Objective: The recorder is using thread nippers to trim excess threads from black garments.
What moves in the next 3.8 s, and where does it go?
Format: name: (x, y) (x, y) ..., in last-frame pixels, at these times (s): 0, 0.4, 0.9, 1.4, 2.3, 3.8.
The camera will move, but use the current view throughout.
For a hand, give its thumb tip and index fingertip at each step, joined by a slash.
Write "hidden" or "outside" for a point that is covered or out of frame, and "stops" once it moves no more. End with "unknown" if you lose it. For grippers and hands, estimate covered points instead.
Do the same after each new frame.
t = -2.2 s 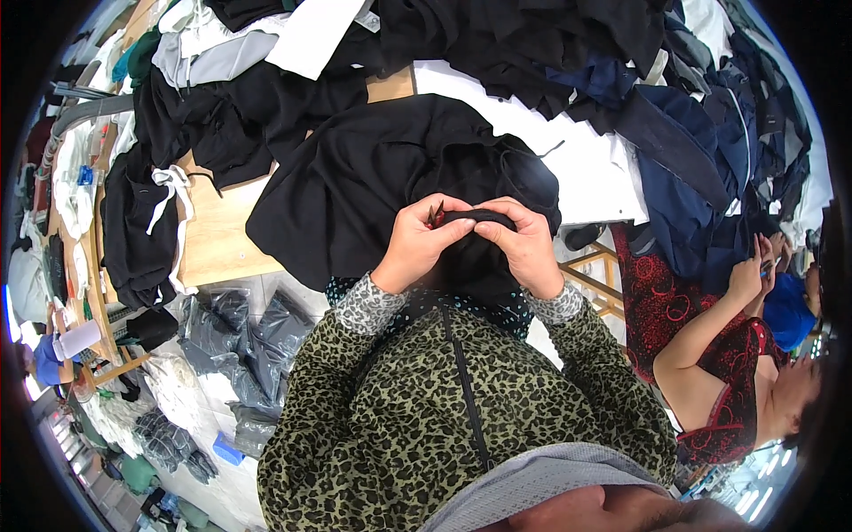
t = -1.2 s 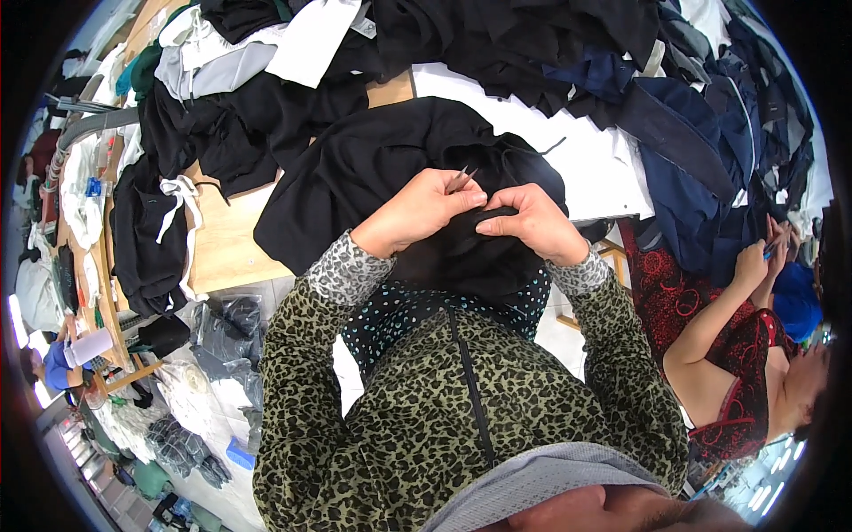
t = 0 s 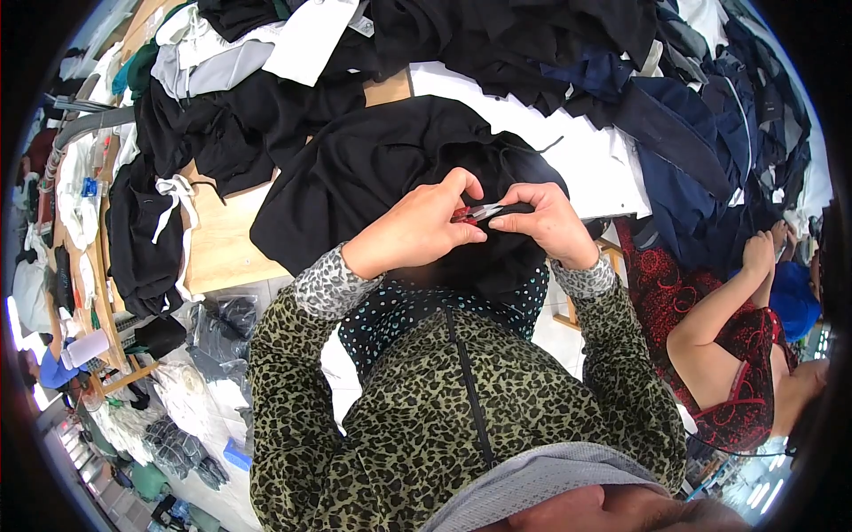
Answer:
red-handled thread nippers: (475, 213) (474, 212) (472, 209) (476, 212) (480, 192) (454, 212)
left hand: (478, 234)/(470, 197) (479, 233)/(473, 199) (478, 230)/(472, 197) (482, 235)/(475, 199) (481, 218)/(476, 185) (493, 233)/(494, 204)

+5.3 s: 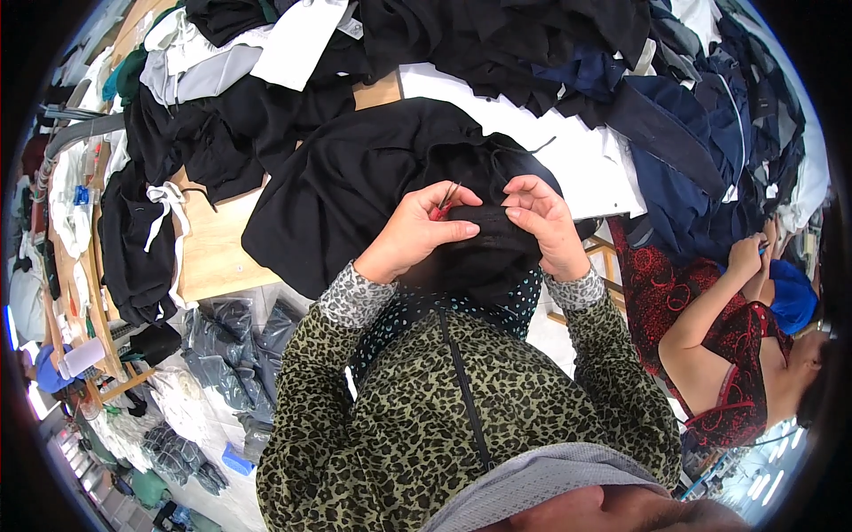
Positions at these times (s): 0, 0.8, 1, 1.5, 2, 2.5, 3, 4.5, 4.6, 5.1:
red-handled thread nippers: (443, 205) (439, 206) (438, 205) (440, 225) (439, 208) (483, 241) (425, 197) (442, 228) (444, 229) (428, 217)
left hand: (477, 231)/(478, 207) (473, 233)/(475, 206) (472, 230)/(473, 206) (476, 243)/(477, 224) (477, 232)/(476, 211) (468, 233)/(480, 214) (448, 205)/(456, 199) (470, 245)/(478, 215) (471, 245)/(472, 218) (465, 228)/(462, 217)
right hand: (509, 213)/(505, 191) (495, 255)/(491, 205) (491, 253)/(490, 208) (501, 236)/(495, 222) (486, 236)/(489, 207) (488, 224)/(490, 204) (481, 218)/(489, 201) (482, 235)/(481, 229) (479, 234)/(479, 230) (478, 235)/(479, 215)

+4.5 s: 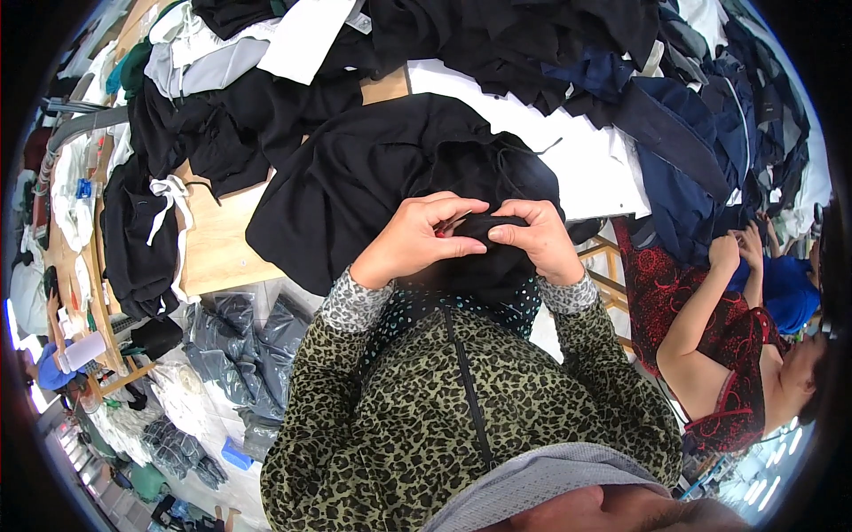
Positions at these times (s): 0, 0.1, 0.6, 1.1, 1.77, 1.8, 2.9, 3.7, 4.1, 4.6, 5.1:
red-handled thread nippers: (450, 226) (451, 227) (436, 214) (448, 221) (465, 225) (465, 225) (446, 205) (449, 197) (449, 199) (457, 199) (440, 182)
left hand: (477, 244)/(486, 213) (479, 243)/(480, 216) (473, 226)/(470, 215) (460, 246)/(469, 201) (469, 245)/(466, 212) (469, 245)/(467, 212) (475, 250)/(475, 208) (475, 222)/(465, 224) (474, 226)/(467, 221) (475, 221)/(476, 193) (466, 200)/(459, 172)
right hand: (489, 234)/(489, 228) (486, 232)/(486, 229) (485, 234)/(487, 213) (494, 226)/(497, 218) (494, 229)/(497, 219) (494, 229)/(497, 219) (495, 234)/(488, 207) (480, 223)/(477, 206) (483, 219)/(476, 212) (487, 220)/(487, 208) (492, 218)/(493, 209)

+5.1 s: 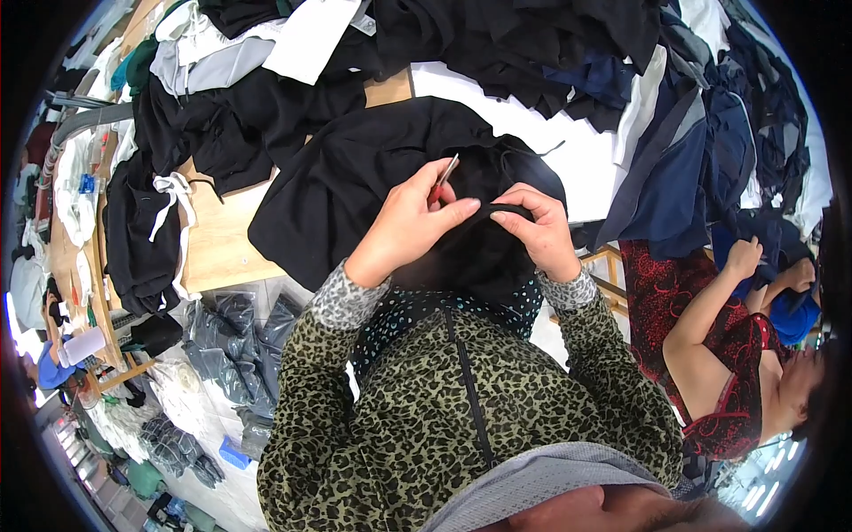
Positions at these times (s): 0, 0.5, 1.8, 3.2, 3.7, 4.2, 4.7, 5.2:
red-handled thread nippers: (442, 182) (462, 222) (447, 211) (459, 204) (464, 211) (463, 214) (471, 222) (456, 194)
left hand: (467, 201)/(461, 173) (474, 243)/(462, 207) (468, 233)/(464, 206) (480, 222)/(475, 189) (487, 234)/(480, 222) (480, 224)/(471, 215) (488, 226)/(485, 214) (475, 208)/(468, 189)

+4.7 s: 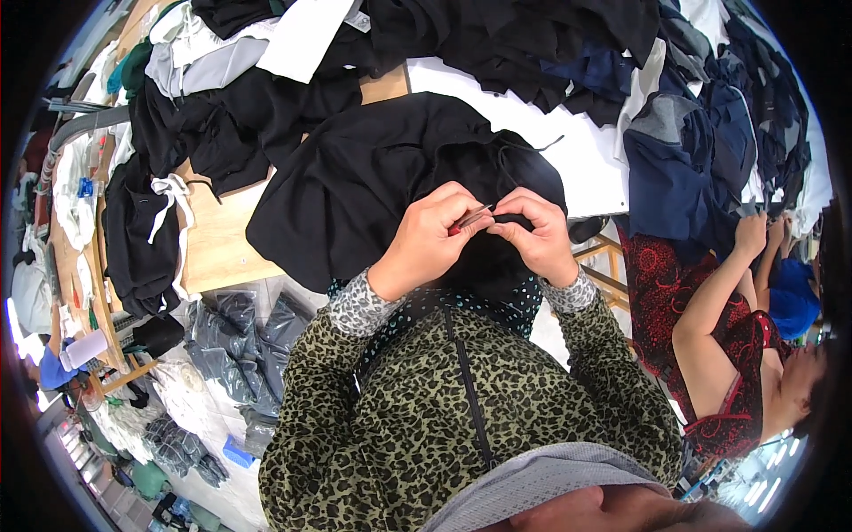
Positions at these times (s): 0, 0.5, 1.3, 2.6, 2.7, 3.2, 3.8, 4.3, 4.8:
red-handled thread nippers: (469, 219) (452, 192) (474, 221) (472, 189) (455, 181) (479, 223) (464, 224) (465, 264) (462, 266)
left hand: (485, 223)/(483, 211) (472, 205)/(465, 186) (483, 236)/(473, 210) (495, 206)/(491, 209) (484, 194)/(483, 196) (490, 238)/(476, 206) (479, 233)/(477, 211) (468, 233)/(477, 226) (465, 235)/(474, 227)
right hand: (493, 227)/(499, 214) (500, 220)/(505, 213) (500, 221)/(503, 210) (501, 229)/(504, 214) (503, 225)/(507, 211) (505, 220)/(509, 204) (511, 227)/(514, 212) (526, 210)/(529, 210) (527, 206)/(530, 205)

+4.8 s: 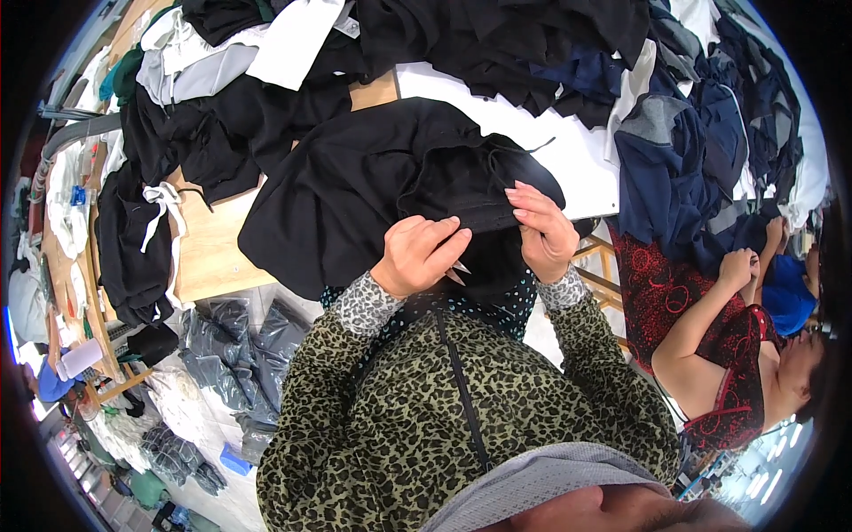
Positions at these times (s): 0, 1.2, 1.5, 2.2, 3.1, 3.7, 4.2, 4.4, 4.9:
black drawstring pants: (399, 193) (425, 209) (425, 219) (390, 237) (418, 236) (417, 237) (431, 238) (430, 237) (437, 241)
red-handled thread nippers: (454, 270) (310, 203) (304, 214) hidden (313, 243) (317, 249) (294, 239) stops
left hand: (456, 239)/(466, 231) (342, 203)/(334, 188) (336, 212)/(330, 195) (437, 229)/(460, 196) (347, 226)/(345, 204) (351, 237)/(348, 212) (327, 225)/(324, 201) unknown
right hand: (518, 209)/(520, 209) (604, 167)/(577, 198) (625, 163)/(586, 198) (532, 283)/(539, 259) (548, 254)/(547, 259) (558, 290)/(565, 269) (566, 286)/(575, 265) (570, 286)/(582, 263) (573, 291)/(574, 262)

